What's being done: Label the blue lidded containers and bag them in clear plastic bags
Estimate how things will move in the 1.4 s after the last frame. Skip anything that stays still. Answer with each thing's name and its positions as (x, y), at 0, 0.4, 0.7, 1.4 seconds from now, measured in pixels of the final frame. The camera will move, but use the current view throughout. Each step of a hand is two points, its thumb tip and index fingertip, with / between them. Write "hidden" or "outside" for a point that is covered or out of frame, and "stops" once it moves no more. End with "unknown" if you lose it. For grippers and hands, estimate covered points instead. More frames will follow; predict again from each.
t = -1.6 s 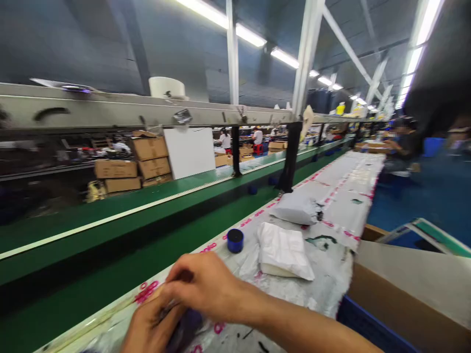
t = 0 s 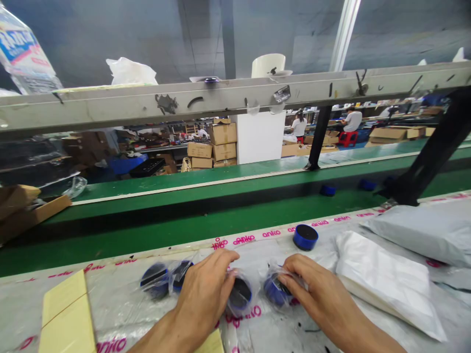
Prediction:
blue container in clear bag: (238, 293) (239, 294) (240, 293) (242, 302)
left hand: (233, 273)/(241, 260) (231, 310)/(234, 267) (236, 323)/(233, 256) (247, 325)/(256, 297)
right hand: (283, 275)/(284, 281) (252, 314)/(251, 311) (258, 313)/(249, 320) (261, 311)/(256, 323)

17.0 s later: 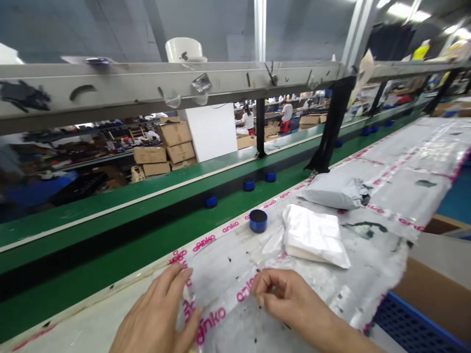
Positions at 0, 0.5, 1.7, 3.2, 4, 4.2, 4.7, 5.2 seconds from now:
blue container with black lid: (258, 221) (250, 218) (172, 279) (175, 279) (176, 282) stops
left hand: (204, 291)/(205, 259) (257, 227)/(259, 206) (153, 272)/(164, 257) (164, 271)/(171, 257) (166, 272)/(175, 258) (166, 272)/(174, 259) (165, 273)/(172, 259) (164, 274)/(177, 260)
right hand: (264, 305)/(261, 306) (278, 289)/(280, 290) (176, 284)/(179, 292) (184, 282)/(181, 288) (188, 283)/(184, 288) (188, 284)/(184, 289) (185, 280)/(181, 273) (175, 273)/(179, 268)

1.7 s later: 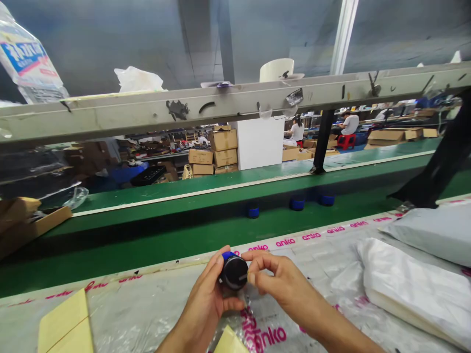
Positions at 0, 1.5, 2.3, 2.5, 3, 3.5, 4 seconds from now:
blue container with black lid: (233, 271) (238, 272) (240, 275) (240, 275) (237, 276) (240, 277) (240, 279)
left hand: (226, 258)/(228, 248) (233, 260)/(235, 250) (236, 262)/(239, 252) (236, 263)/(239, 253) (233, 263)/(235, 252) (234, 263)/(241, 255) (236, 264)/(241, 255)
right hand: (252, 278)/(254, 286) (256, 278)/(254, 283) (257, 281)/(255, 285) (257, 282)/(254, 285) (252, 276)/(249, 269) (247, 266)/(247, 263) (245, 278)/(243, 266)

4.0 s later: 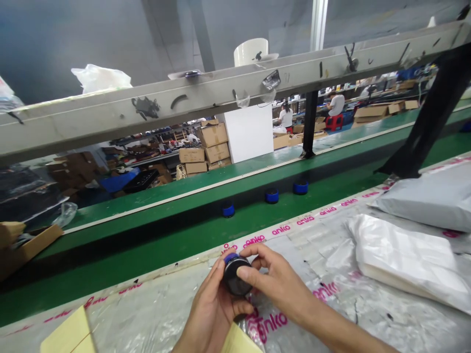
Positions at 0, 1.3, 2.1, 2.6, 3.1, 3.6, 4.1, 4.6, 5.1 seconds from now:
blue container with black lid: (237, 274) (192, 275) (291, 244) (290, 248) stops
blue container with black lid: (229, 210) (219, 215) (289, 204) (246, 280) (191, 319) (191, 314) stops
yellow label sheet: (240, 342) (240, 342) (240, 342) (240, 342) outside outside outside outside outside
left hand: (231, 260)/(236, 250) (193, 286)/(190, 248) (297, 258)/(298, 229) (268, 312)/(242, 251) (207, 322)/(199, 295) (199, 334)/(184, 296) (226, 350)/outside outside (228, 352)/outside
right hand: (241, 273)/(238, 261) (216, 212)/(219, 200) (286, 180)/(276, 203) (244, 242)/(231, 280) outside/(248, 331) outside/(235, 346) (233, 352)/outside (243, 348)/outside (244, 322)/(244, 330)

